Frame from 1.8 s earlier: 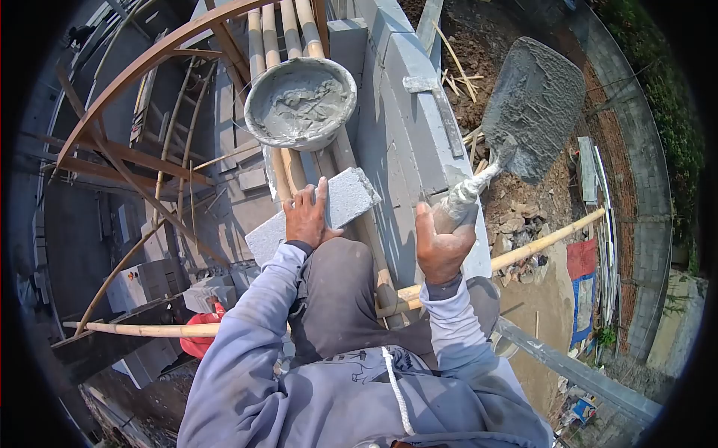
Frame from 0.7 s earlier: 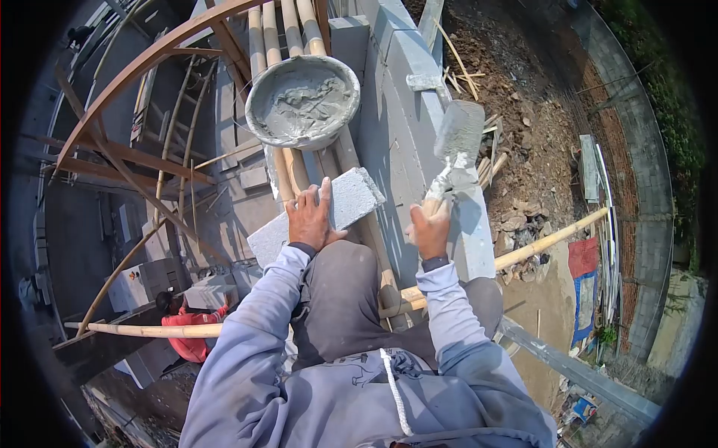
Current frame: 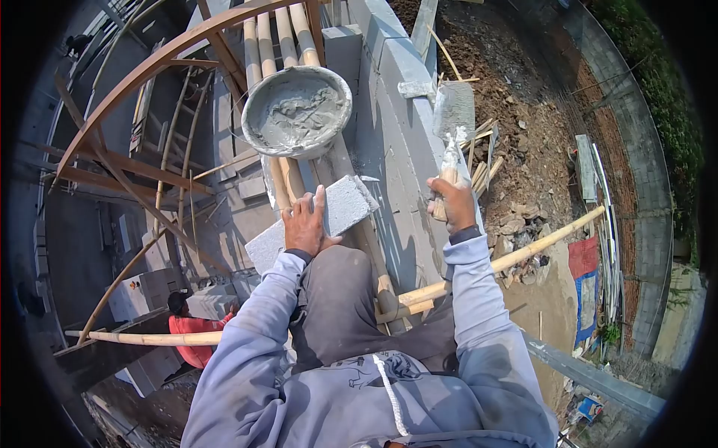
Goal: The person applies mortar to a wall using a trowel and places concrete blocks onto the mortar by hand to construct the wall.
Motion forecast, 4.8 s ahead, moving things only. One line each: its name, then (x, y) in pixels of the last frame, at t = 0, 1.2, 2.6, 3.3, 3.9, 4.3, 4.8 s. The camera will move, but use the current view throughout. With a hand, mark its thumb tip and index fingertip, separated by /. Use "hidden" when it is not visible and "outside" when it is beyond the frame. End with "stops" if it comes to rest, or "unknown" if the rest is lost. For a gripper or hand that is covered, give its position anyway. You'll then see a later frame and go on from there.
mortar-covered trowel with wooden handle: (452, 140) (382, 206) (405, 190) (378, 209) (384, 201) (416, 185) (419, 204)
right hand: (431, 182)/(433, 182) (376, 261)/(392, 248) (384, 251)/(397, 242) (368, 266)/(377, 259) (379, 254)/(383, 254) (406, 236)/(411, 233) (404, 242)/(403, 246)

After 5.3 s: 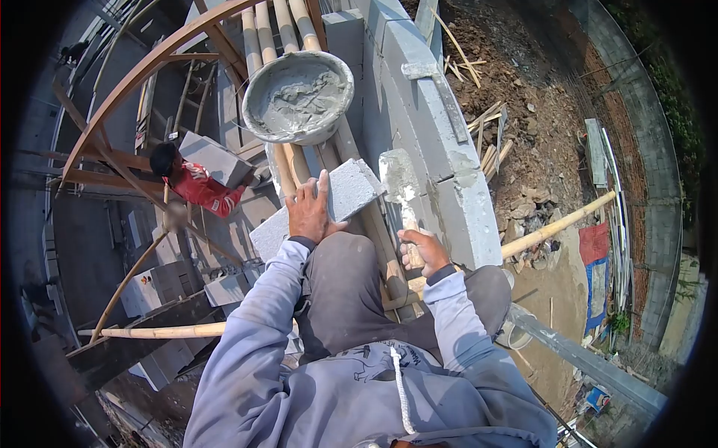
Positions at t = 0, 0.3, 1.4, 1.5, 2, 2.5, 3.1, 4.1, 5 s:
mortar-covered trowel with wooden handle: (405, 202) (480, 188) (472, 156) (388, 183) (388, 178) (388, 186) (340, 87) (289, 106) (328, 96)
right hand: (402, 232)/(402, 235) (438, 209)/(435, 214) (429, 190)/(428, 193) (393, 227)/(398, 226) (392, 226)/(404, 223) (400, 239)/(411, 228) (361, 125)/(376, 109) (299, 122)/(313, 123) (334, 135)/(337, 141)

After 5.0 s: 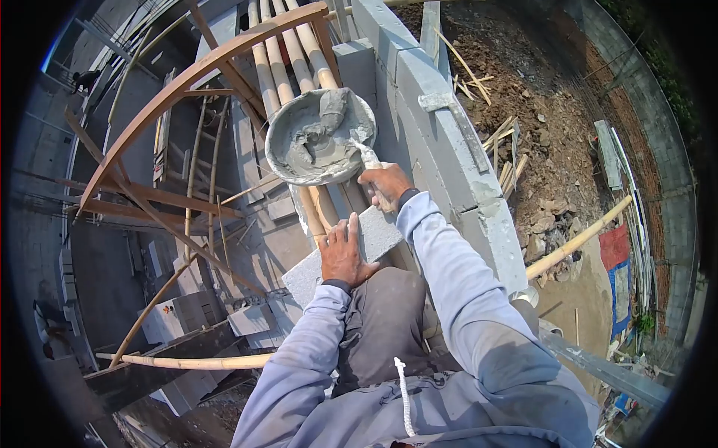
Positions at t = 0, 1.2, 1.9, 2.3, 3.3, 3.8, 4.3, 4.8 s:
mortar-covered trowel with wooden handle: (352, 139) (505, 343) (495, 347) (482, 350) (481, 362) (481, 377) (504, 364) (496, 353)
left hand: (376, 265)/(353, 214) (348, 241)/(335, 205) unknown
right hand: (361, 178)/(364, 183) (492, 366)/(502, 364) (480, 368)/(492, 362) (469, 366)/(464, 369) (467, 378)/(467, 383) (476, 396)/(480, 398) (478, 379)/(488, 382) (472, 368)/(488, 365)

